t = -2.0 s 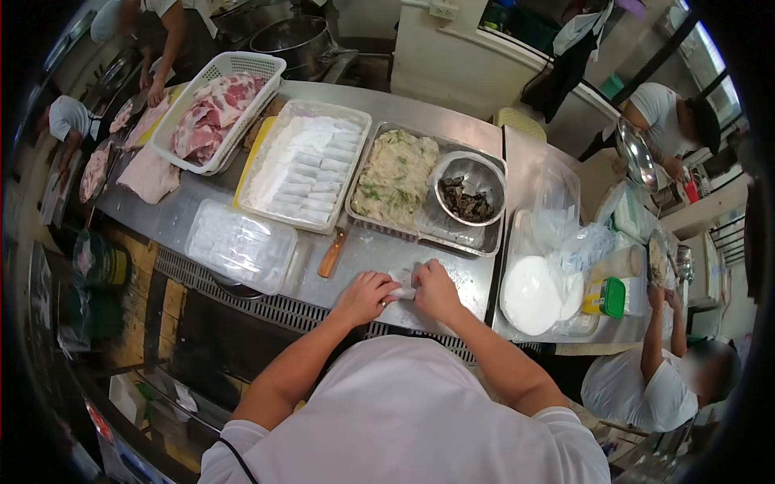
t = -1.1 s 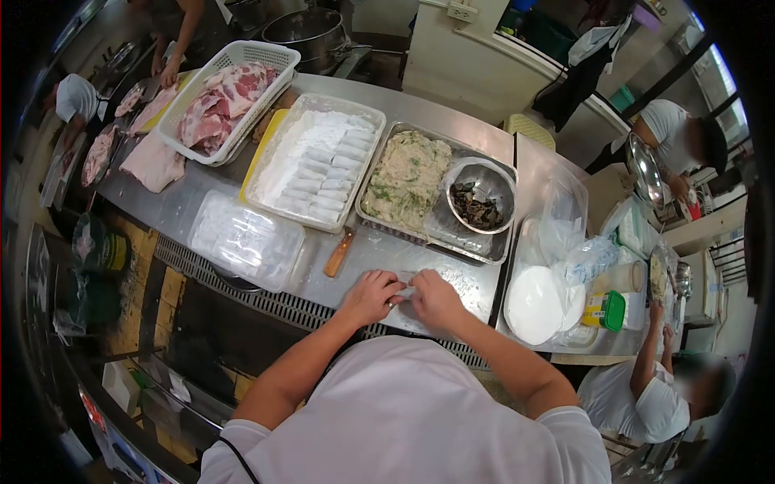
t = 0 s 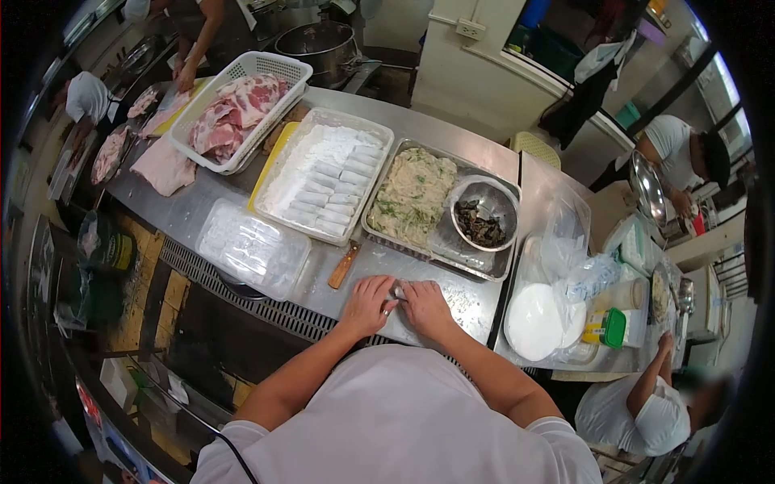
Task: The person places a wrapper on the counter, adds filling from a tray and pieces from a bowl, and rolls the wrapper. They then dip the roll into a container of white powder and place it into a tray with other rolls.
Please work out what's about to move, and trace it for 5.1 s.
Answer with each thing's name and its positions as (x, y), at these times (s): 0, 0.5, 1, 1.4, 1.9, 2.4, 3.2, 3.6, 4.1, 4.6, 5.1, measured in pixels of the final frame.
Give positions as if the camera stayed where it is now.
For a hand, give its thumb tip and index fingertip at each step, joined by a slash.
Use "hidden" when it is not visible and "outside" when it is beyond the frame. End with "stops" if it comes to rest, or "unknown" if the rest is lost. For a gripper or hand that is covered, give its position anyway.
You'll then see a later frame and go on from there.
white spring roll: (397, 292) (377, 190) (326, 158) stops
round translucent wrapper: hidden hidden hidden hidden (535, 317) (544, 321) (460, 305) (414, 295) (414, 287) (410, 282) (410, 282)
left hand: (395, 301)/(393, 279) (385, 301)/(378, 279) (385, 299)/(378, 280) (385, 300)/(379, 280) (386, 303)/(383, 283) (410, 320)/(416, 301) (413, 321)/(428, 302) (385, 317)/(387, 309) (392, 305)/(397, 296) stops
right hand: (405, 304)/(403, 283) (372, 199)/(373, 185) (330, 157)/(326, 151) (328, 156)/(325, 150) (424, 301)/(424, 297) (502, 335)/(511, 325) (429, 331)/(430, 321) (427, 330)/(430, 326) (419, 327)/(420, 307) (440, 260)/(438, 244) (419, 237)/(415, 234)

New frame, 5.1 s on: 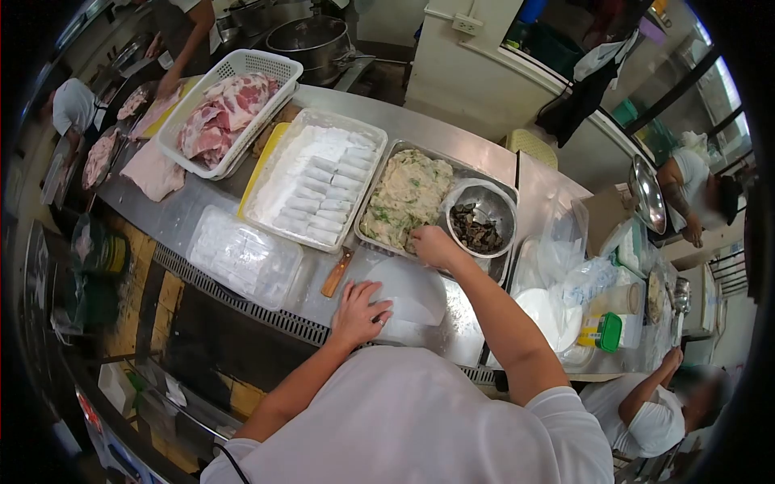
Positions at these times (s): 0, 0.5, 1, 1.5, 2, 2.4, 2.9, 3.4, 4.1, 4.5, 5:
portion of pale filling: hidden (417, 242) (415, 240) (410, 284) (394, 308) (395, 310) (400, 311) stops
right hand: (413, 243)/(409, 240) (419, 251)/(416, 245) (419, 251)/(410, 240) (408, 291)/(404, 284) (399, 314)/(392, 304) (403, 313)/(401, 309) (416, 316)/(413, 310) (414, 316)/(415, 308) (427, 251)/(416, 246) (424, 257)/(413, 251) (419, 309)/(416, 306)

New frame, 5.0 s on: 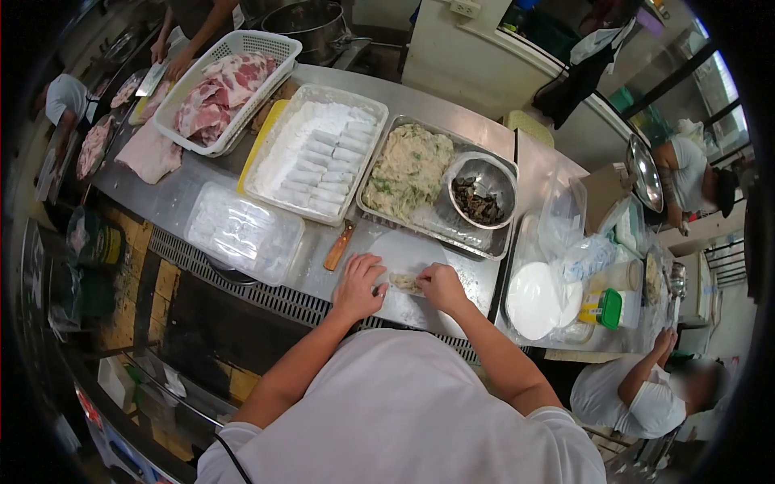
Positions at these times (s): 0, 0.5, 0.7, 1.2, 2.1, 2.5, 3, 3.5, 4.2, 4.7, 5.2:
dark food piece: hidden hidden hidden hidden hidden hidden hidden hidden (472, 182) (413, 277) (409, 284)
right hand: (423, 281)/(420, 278) (426, 288)/(423, 284) (435, 269)/(435, 261) (401, 229)/(402, 221) (424, 282)/(420, 280) (435, 281)/(431, 273) (473, 194)/(476, 187) (473, 192)/(474, 184) (477, 185)/(483, 182) (415, 282)/(413, 274) (420, 282)/(421, 280)

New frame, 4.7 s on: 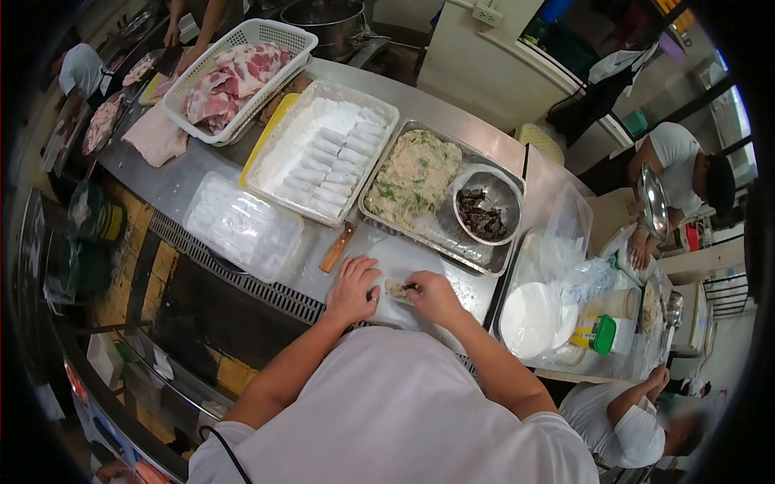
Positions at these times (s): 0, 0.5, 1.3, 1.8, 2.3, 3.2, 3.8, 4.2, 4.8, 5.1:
round translucent wrapper: (404, 267) (404, 267) (399, 275) (401, 276) (399, 284) (390, 304) (394, 292) stops
dark food piece: (408, 287) (404, 293) (401, 297) (398, 300) hidden hidden hidden hidden hidden hidden
left hand: (374, 290)/(378, 273) (375, 286)/(376, 269) (369, 297)/(359, 293) (386, 304)/(382, 300) (384, 313)/(392, 289) (379, 326)/(387, 311) (389, 298)/(388, 295) (382, 302)/(389, 293) (386, 301)/(397, 285) (387, 302)/(396, 286)
right hand: (410, 292)/(408, 284) (415, 293)/(417, 291) (419, 309)/(423, 309) (409, 307)/(414, 305) (401, 312)/(398, 304) (393, 329)/(395, 314) (394, 317)/(395, 308) (396, 307)/(399, 299) (399, 301)/(407, 278) (438, 268)/(446, 256)

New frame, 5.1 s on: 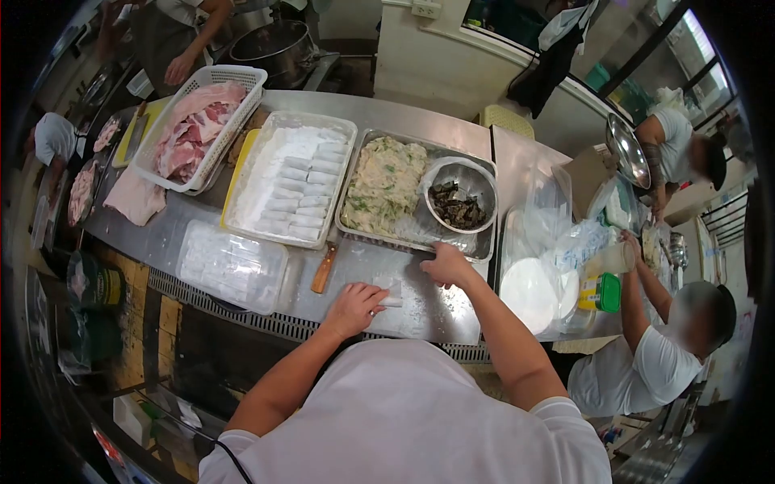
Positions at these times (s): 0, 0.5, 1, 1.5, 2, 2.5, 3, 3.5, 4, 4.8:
round translucent wrapper: (390, 300) (391, 302) (392, 301) (387, 297) (383, 285) (377, 280) (333, 161) (303, 147) (332, 136) (332, 136)
left hand: (382, 309)/(388, 292) (382, 310)/(387, 295) (382, 310)/(386, 296) (382, 306)/(385, 292) (380, 291)/(383, 275) (366, 299)/(355, 278) (365, 294)/(354, 274) (365, 295)/(354, 276) (366, 295)/(354, 276) (401, 312)/(400, 291)
right hand: (424, 266)/(431, 253) (400, 260)/(395, 241) (405, 291)/(377, 277) (390, 313)/(389, 299) (392, 297)/(390, 280) (385, 291)/(378, 267) (329, 169)/(331, 158) (301, 148)/(295, 145) (324, 181)/(319, 171) (495, 316)/(501, 307)

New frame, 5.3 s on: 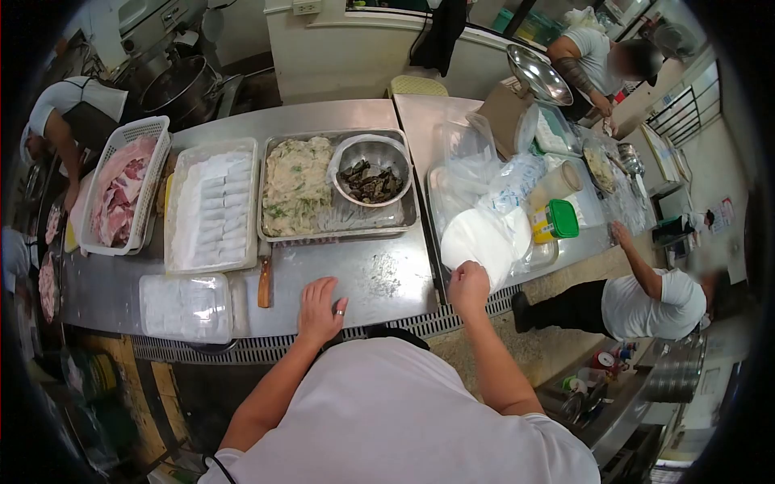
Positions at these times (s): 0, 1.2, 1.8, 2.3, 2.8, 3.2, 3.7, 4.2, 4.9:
round translucent wrapper: (476, 248) (347, 275) (344, 271) (332, 267) stops
portion of pale filling: hidden hidden hidden hidden (305, 224) (312, 212) (336, 279) (337, 292) (347, 291)
left hand: (343, 302)/(334, 281) (327, 312)/(335, 303) (335, 298)/(334, 290) (332, 298)/(329, 284) (331, 298)/(329, 285) (331, 298)/(328, 286) (329, 299)/(323, 296) (324, 300)/(319, 295) (323, 300)/(320, 295)
right hand: (456, 272)/(460, 271) (378, 308)/(379, 302) (366, 313)/(359, 296) (354, 240)/(348, 220) (308, 228)/(306, 228) (310, 212)/(313, 215) (337, 281)/(339, 277) (351, 297)/(351, 289) (326, 176)/(316, 163)

